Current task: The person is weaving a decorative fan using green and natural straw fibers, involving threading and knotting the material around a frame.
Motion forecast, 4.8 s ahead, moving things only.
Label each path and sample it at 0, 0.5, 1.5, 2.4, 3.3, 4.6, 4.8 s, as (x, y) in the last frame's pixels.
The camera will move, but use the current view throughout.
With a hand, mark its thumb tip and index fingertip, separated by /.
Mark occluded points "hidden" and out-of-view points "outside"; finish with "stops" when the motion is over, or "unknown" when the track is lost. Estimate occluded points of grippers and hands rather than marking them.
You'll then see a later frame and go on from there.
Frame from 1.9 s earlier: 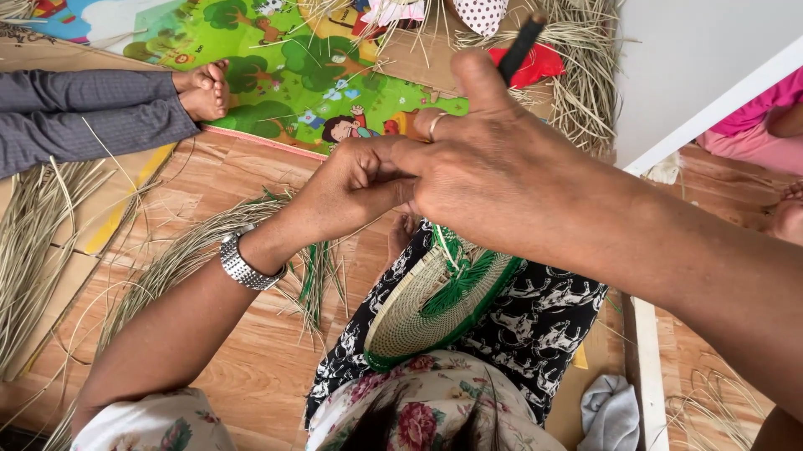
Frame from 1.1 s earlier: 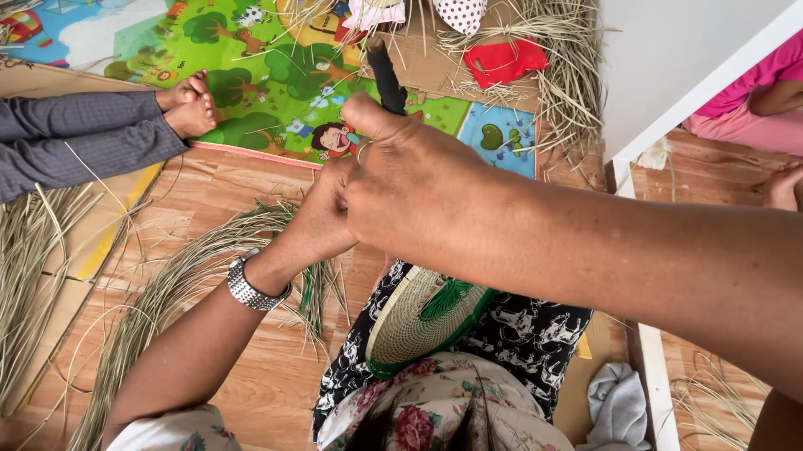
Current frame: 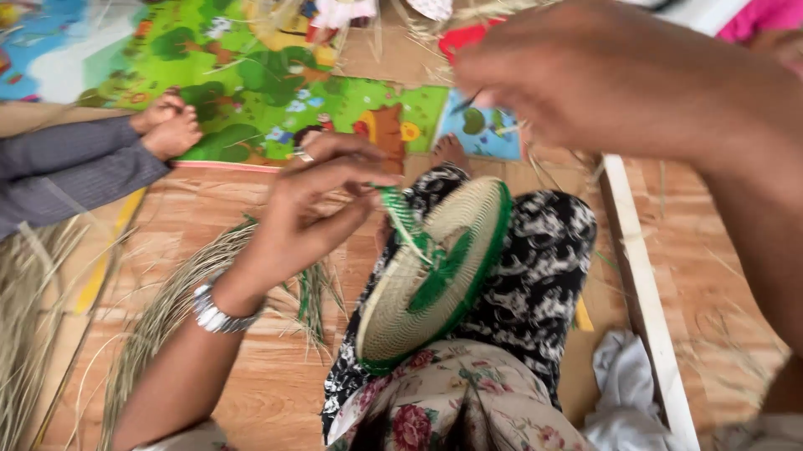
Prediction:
green and natural woven straw fan: (433, 269) (426, 271) (410, 274) (410, 292) (427, 294) (420, 280) (421, 284)
yellow-handled knife: (582, 312) (582, 312) (623, 256) (418, 172) (414, 192) hidden hidden
right hand: (498, 89)/(487, 91) (484, 103)/(491, 100) (629, 249)/(623, 249) (411, 217)/(417, 206) (412, 220)/(430, 225) (585, 265)/(586, 275) (589, 228)/(595, 235)

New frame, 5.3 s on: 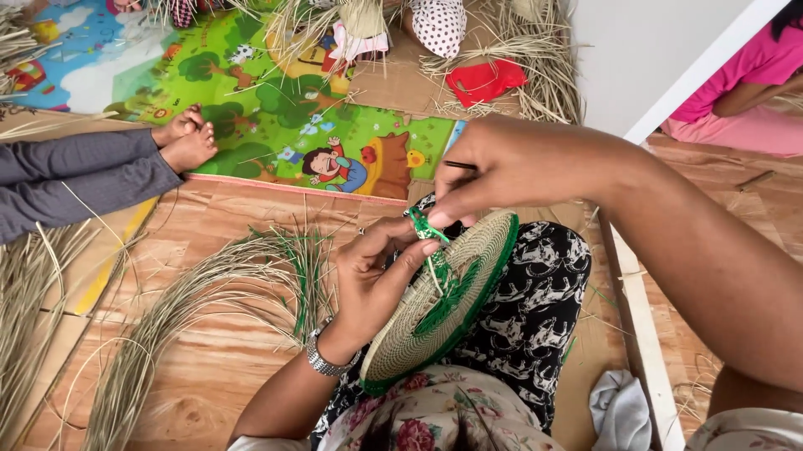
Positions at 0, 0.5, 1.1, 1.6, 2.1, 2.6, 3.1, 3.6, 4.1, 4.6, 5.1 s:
green and natural woven straw fan: (442, 298) (442, 296) (441, 296) (449, 295) (445, 298) (445, 297) (451, 301) (453, 301) stops
black-handled weaving awl: (472, 168) (462, 156) (449, 172) (437, 187) (478, 202) (496, 204) (513, 191) (517, 189) (529, 203) (513, 216) (495, 207)
left hand: (430, 251)/(424, 230) (431, 236)/(412, 197) (433, 226)/(422, 207) (440, 235)/(436, 213) (448, 254)/(452, 244) (455, 248)/(458, 235) (469, 262)/(470, 244) (478, 264)/(476, 240) (483, 273)/(483, 249) (490, 270)/(488, 249) (493, 258)/(495, 234)
right hand: (440, 222)/(455, 227) (435, 215)/(437, 214) (428, 209)/(416, 206) (452, 214)/(435, 219) (493, 244)/(467, 256) (503, 239)/(475, 250) (503, 239)/(491, 247) (510, 242)/(502, 243) (528, 242)/(522, 246) (523, 245)/(528, 250) (523, 229)/(530, 250)

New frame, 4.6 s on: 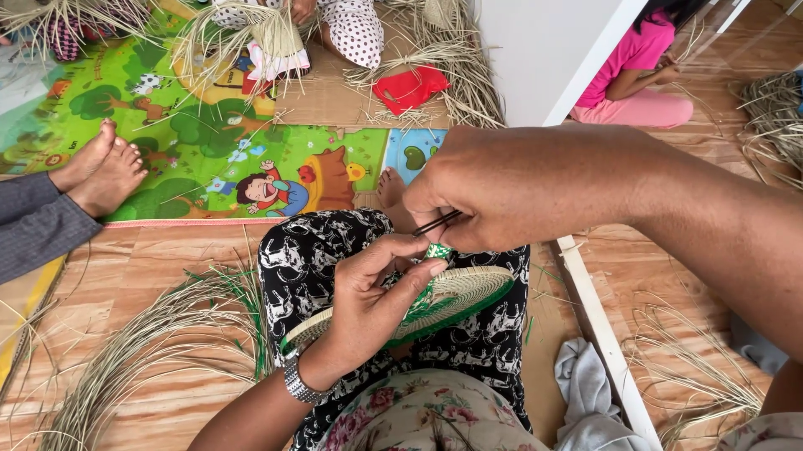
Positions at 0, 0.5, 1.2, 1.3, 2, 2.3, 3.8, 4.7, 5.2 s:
green and natural woven straw fan: (412, 306) (409, 303) (411, 305) (412, 305) (406, 303) (404, 304) (399, 308) stops
black-handled weaving awl: (449, 217) (431, 210) (465, 177) (462, 182) (470, 192) (473, 195) hidden (512, 284) (496, 250)
left hand: (436, 271)/(431, 251) (438, 259)/(436, 235) (443, 259)/(439, 233) (442, 259)/(439, 233) (437, 250)/(438, 224) (438, 249)/(435, 223) (421, 273)/(420, 235) (417, 281)/(414, 250) (419, 271)/(420, 249)
right hand: (462, 243)/(468, 246) (460, 228)/(469, 246) (466, 218)/(455, 227) (466, 222)/(467, 229) (460, 215)/(463, 220) (465, 218)/(466, 220) (448, 237)/(396, 249) (450, 264)/(447, 266) (458, 252)/(442, 249)

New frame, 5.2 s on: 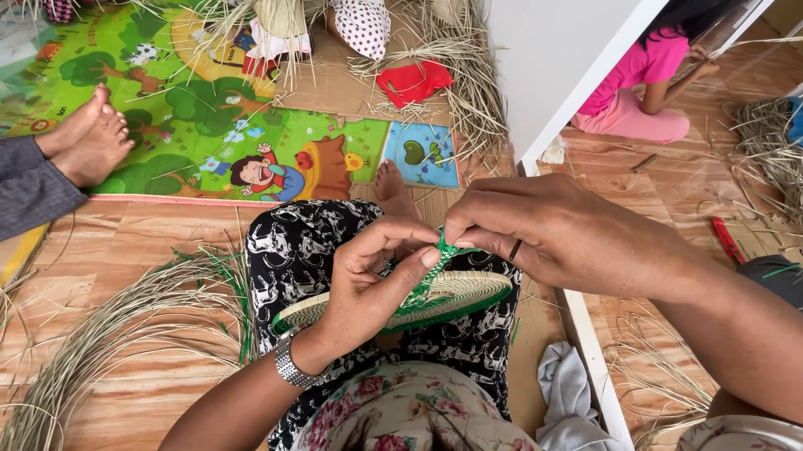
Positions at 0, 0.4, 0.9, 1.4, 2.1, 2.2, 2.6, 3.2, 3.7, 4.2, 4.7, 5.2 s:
green and natural woven straw fan: (408, 298) (405, 297) (402, 295) (396, 296) (400, 294) (401, 295) (398, 291) (388, 299) stops
black-handled weaving awl: (517, 246) (513, 239) (496, 223) (502, 205) (491, 195) (487, 194) (452, 195) (457, 183) (460, 193) (477, 181) (475, 184) (465, 168)
left hand: (432, 262)/(436, 240) (441, 254)/(439, 232) (444, 236)/(442, 226) (437, 223)/(437, 221) (413, 230)/(408, 230) (409, 231)/(406, 229) (406, 221)/(408, 216) (423, 212)/(422, 214) (420, 208)/(420, 207) (421, 215)/(424, 213) (426, 214)/(433, 212) (431, 206)/(434, 201)
right hand: (476, 245)/(462, 241) (495, 241)/(465, 235) (490, 239)/(486, 231) (483, 224)/(477, 215) (469, 219)/(450, 217) (459, 218)/(450, 216) (445, 216)/(445, 218) (457, 211)/(465, 219) (460, 217)/(449, 218) (457, 211)/(448, 208) (464, 210)/(466, 215) (463, 204)/(465, 200)

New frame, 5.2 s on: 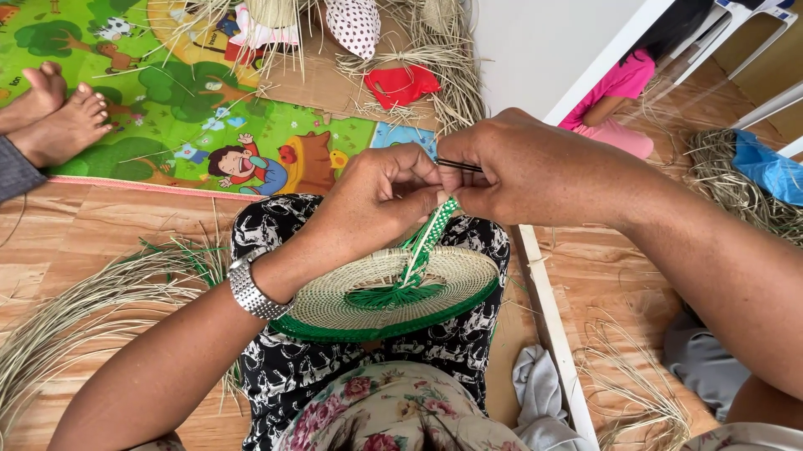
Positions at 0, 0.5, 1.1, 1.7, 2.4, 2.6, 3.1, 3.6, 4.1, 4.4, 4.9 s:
black-handled weaving awl: (470, 168) (465, 172) (484, 159) (493, 159) (497, 182) (496, 191) (502, 190) (508, 194) (517, 182) (497, 201) (486, 203)
left hand: (434, 203)/(438, 199) (437, 218)/(431, 204) (440, 220)/(439, 207) (436, 214)/(432, 192) (434, 206)/(426, 192) (433, 205)/(426, 194) (439, 211)/(431, 197) (441, 210)/(434, 198) (441, 212)/(435, 198) (438, 212)/(433, 201) (435, 210)/(429, 200)
right hand: (466, 202)/(469, 199) (467, 203)/(473, 203) (474, 201)/(459, 200) (461, 191)/(449, 183) (455, 190)/(448, 179) (454, 191)/(448, 184) (457, 189)/(453, 182) (463, 192)/(461, 184) (472, 188)/(460, 183) (498, 191)/(463, 187) (501, 192)/(464, 182)

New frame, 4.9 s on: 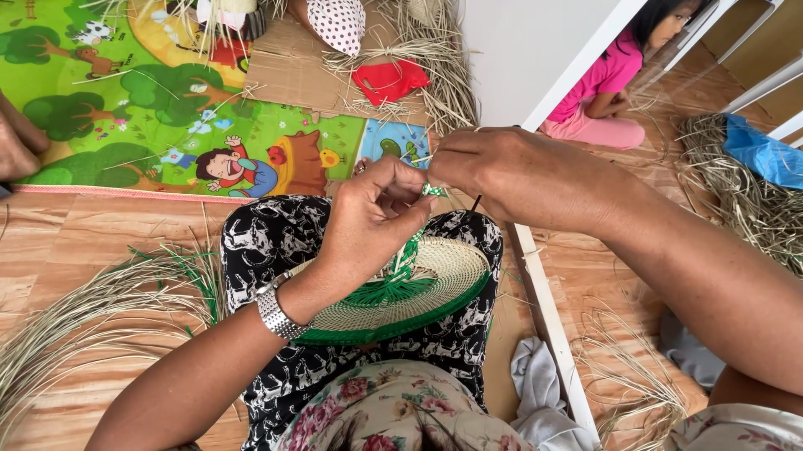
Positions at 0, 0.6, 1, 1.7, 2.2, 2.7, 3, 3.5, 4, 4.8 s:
black-handled weaving awl: (478, 199) (492, 185) (478, 190) (452, 210) (476, 175) (459, 198) (453, 203) (462, 196) (438, 202) (585, 127)
left hand: (427, 208)/(421, 198) (431, 211)/(430, 195) (434, 214)/(431, 199) (442, 218)/(436, 202) (439, 220)/(436, 201) (438, 222)/(432, 206) (432, 221)/(430, 200) (437, 220)/(430, 201) (437, 215)/(431, 198) (436, 212)/(431, 191)
right hand: (493, 187)/(455, 179) (481, 182)/(443, 180) (490, 190)/(443, 183) (487, 193)/(461, 193) (469, 195)/(467, 195) (497, 189)/(435, 194) (482, 186)/(454, 183) (483, 193)/(464, 192) (480, 185)/(451, 183) (489, 193)/(479, 192)

